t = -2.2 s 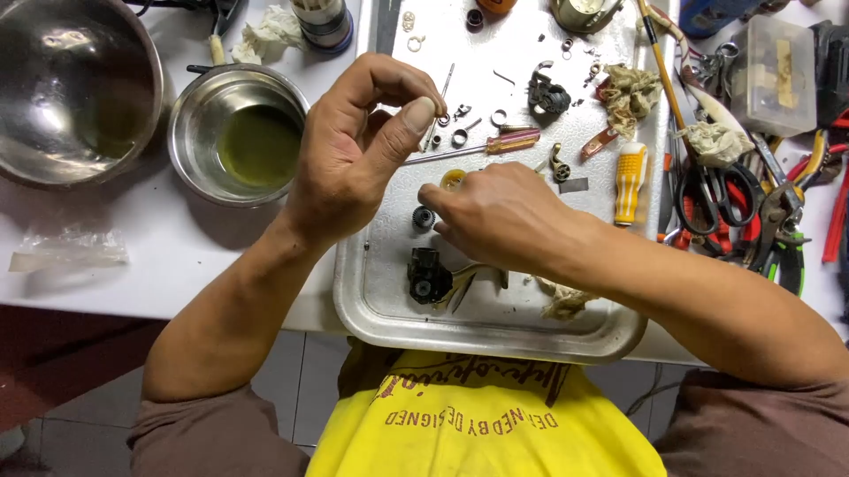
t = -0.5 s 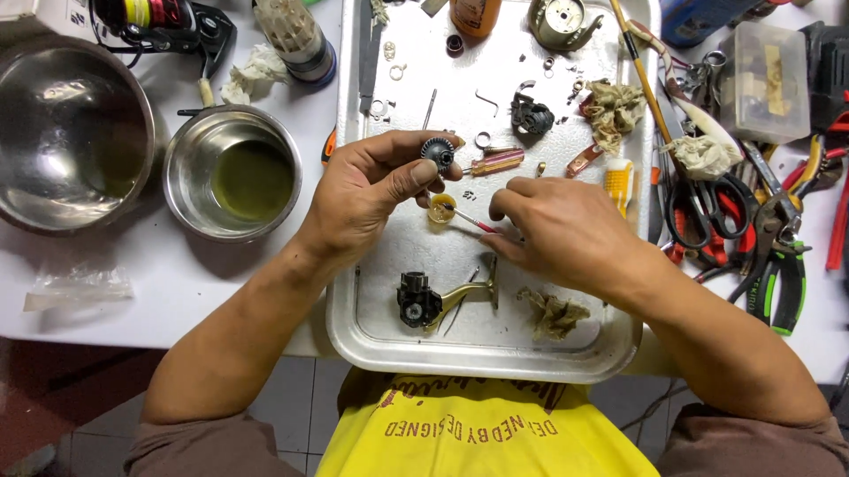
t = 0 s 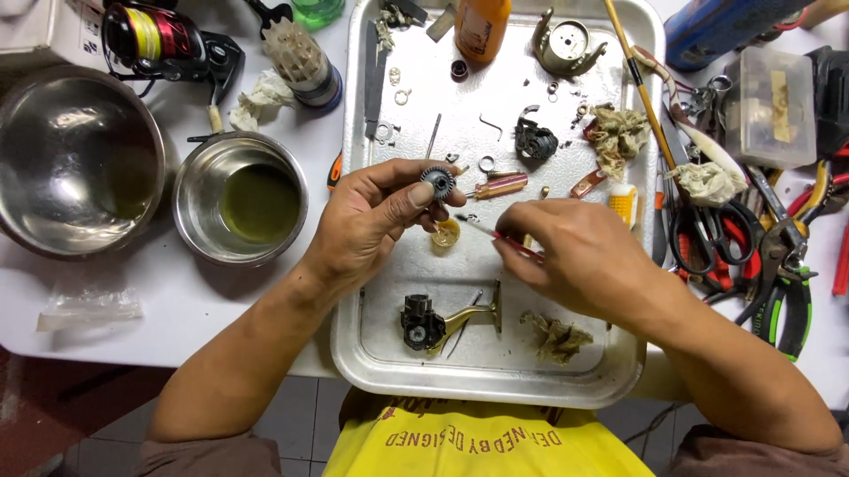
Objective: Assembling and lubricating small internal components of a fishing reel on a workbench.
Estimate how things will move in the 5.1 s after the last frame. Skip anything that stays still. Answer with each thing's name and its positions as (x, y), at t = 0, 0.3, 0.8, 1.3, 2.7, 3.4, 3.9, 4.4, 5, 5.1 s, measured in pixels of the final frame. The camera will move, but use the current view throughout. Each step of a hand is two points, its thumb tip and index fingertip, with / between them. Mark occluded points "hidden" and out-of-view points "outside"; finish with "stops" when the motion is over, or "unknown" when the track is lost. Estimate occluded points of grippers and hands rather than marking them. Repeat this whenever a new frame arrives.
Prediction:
small round metal drive gear: (438, 183) (437, 209) (452, 216) (463, 237) (479, 247) (435, 201) (437, 205) (432, 199) (437, 211) (439, 213)
small pink-handled paintbrush: (511, 244) (524, 209) (545, 201) (553, 214) (531, 226) (525, 215) (501, 218) (512, 219) (483, 239) (482, 239)
left hand: (427, 191)/(451, 168) (432, 204)/(444, 188) (452, 241)/(453, 183) (466, 260)/(451, 184) (478, 271)/(477, 211) (441, 220)/(439, 176) (439, 220)/(431, 176) (438, 215)/(430, 177) (443, 221)/(444, 188) (443, 222)/(444, 189)
right hand: (499, 247)/(505, 236) (525, 231)/(522, 201) (551, 213)/(542, 198) (536, 225)/(517, 221) (492, 247)/(490, 247) (530, 216)/(499, 182) (524, 234)/(491, 231) (493, 230)/(471, 218) (466, 248)/(456, 233) (466, 250)/(454, 234)

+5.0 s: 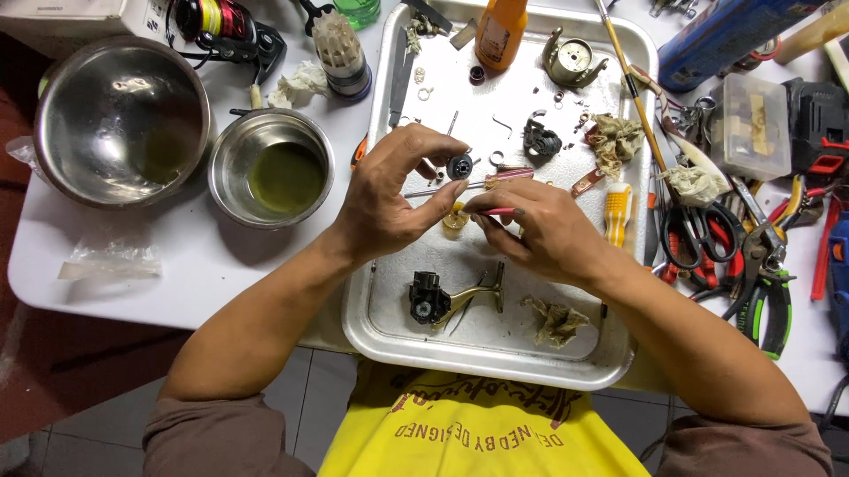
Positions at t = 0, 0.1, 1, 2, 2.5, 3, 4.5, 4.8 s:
small round metal drive gear: (459, 167) (460, 169) (477, 195) (472, 199) (473, 198) stops
small pink-handled paintbrush: (494, 211) (492, 212) (603, 183) (571, 234) (582, 233) (580, 222) (552, 263) (552, 262)
left hand: (462, 181)/(466, 147) (462, 182)/(466, 149) (475, 214)/(482, 178) stops
right hand: (478, 218)/(469, 206) (477, 221)/(467, 206) (581, 190)/(567, 175) (541, 222)/(534, 215) (548, 227)/(546, 224) (544, 221)/(539, 204) (527, 256)/(521, 229) (531, 252)/(516, 229)

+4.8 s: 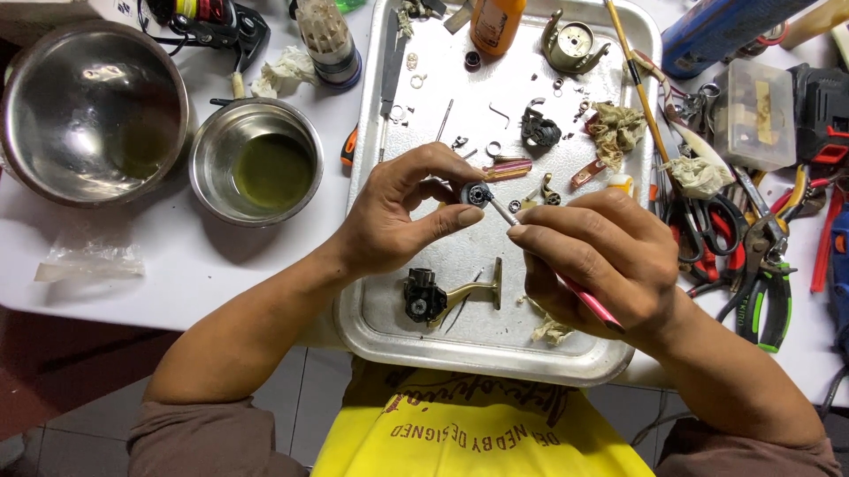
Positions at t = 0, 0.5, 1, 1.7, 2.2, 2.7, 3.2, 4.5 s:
small round metal drive gear: (476, 193) (472, 194) (473, 194) (478, 195) (480, 202) (477, 202) (449, 156) (459, 171)
small pink-handled paintbrush: (554, 265) (554, 270) (566, 260) (576, 255) (570, 255) (572, 261) (550, 180) (624, 182)
left hand: (476, 215)/(476, 180) (473, 212)/(475, 181) (473, 214)/(476, 180) (476, 218)/(480, 182) (479, 223)/(484, 188) (480, 220)/(479, 187) (451, 178)/(443, 141) (460, 192)/(456, 153)
right hand: (532, 254)/(516, 229) (533, 255)/(513, 240) (533, 246)/(521, 231) (548, 244)/(530, 222) (543, 244)/(526, 222) (543, 244)/(531, 230) (521, 187)/(517, 175) (595, 179)/(598, 167)

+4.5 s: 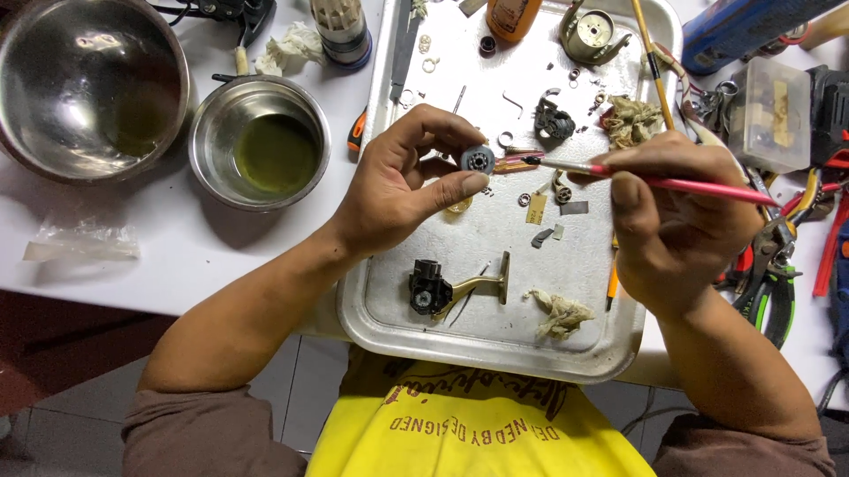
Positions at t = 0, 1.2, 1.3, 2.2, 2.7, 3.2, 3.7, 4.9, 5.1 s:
small round metal drive gear: (478, 162) (488, 178) (489, 178) (495, 185) stops
small pink-handled paintbrush: (650, 180) (609, 225) (615, 227) (630, 176) (625, 195) (620, 206) (598, 241) (607, 248) (609, 245)
left hand: (478, 184)/(475, 143) (493, 202)/(489, 162) (493, 202)/(489, 165) (497, 213)/(495, 170) (497, 215)/(496, 170) (497, 217)/(497, 173) (493, 208)/(492, 168) (498, 214)/(495, 172) (497, 214)/(495, 172)
right hand: (620, 176)/(623, 164) (571, 212)/(576, 197) (579, 214)/(584, 198) (595, 178)/(597, 171) (587, 192)/(593, 188) (584, 195)/(590, 187) (568, 225)/(567, 214) (574, 223)/(574, 219) (577, 227)/(573, 214)

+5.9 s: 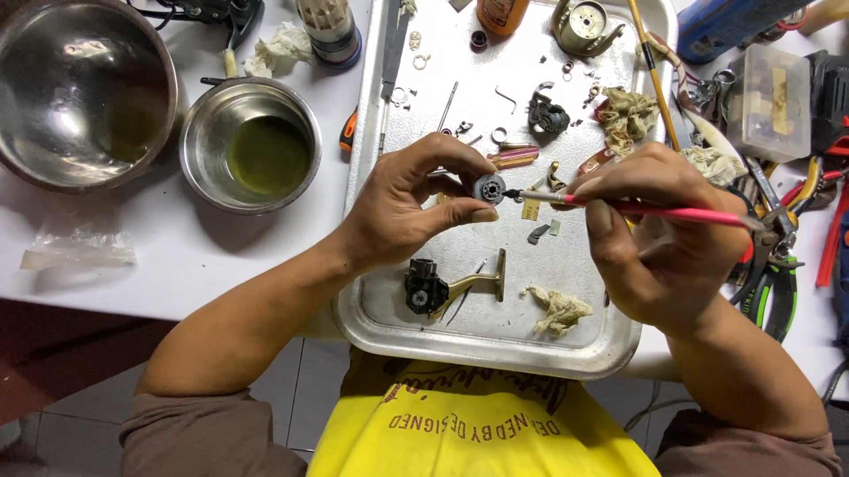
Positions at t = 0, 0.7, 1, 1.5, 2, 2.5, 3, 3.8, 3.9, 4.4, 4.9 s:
small pink-handled paintbrush: (633, 208) (624, 219) (603, 230) (607, 223) (596, 176) (613, 163) (605, 169) (620, 168) (606, 172) stops
right hand: (592, 194)/(587, 189) (586, 214)/(581, 199) (568, 212)/(561, 216) (574, 214)/(564, 213) (584, 185)/(567, 169) (602, 168)/(588, 156) (594, 172)/(577, 166) (604, 179)/(597, 170) (586, 179)/(574, 176) stops

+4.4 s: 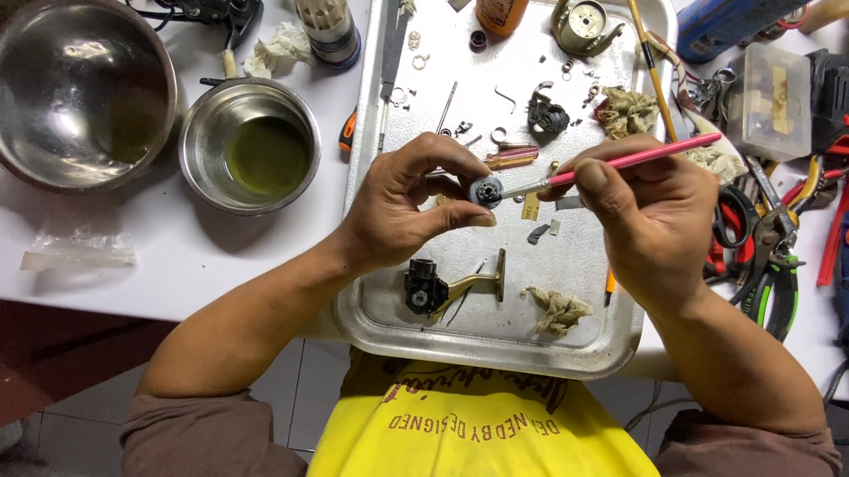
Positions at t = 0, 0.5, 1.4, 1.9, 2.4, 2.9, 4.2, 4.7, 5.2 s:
small pink-handled paintbrush: (606, 167) (605, 165) (623, 158) (635, 169) (621, 190) (596, 194) (563, 201) (564, 202) (576, 202)
right hand: (585, 174)/(570, 175) (584, 174)/(570, 175) (603, 165)/(591, 170) (611, 180)/(600, 178) (597, 198)/(555, 195) (573, 219)/(550, 202) (532, 240)/(521, 209) (529, 241)/(522, 214) (544, 238)/(532, 217)

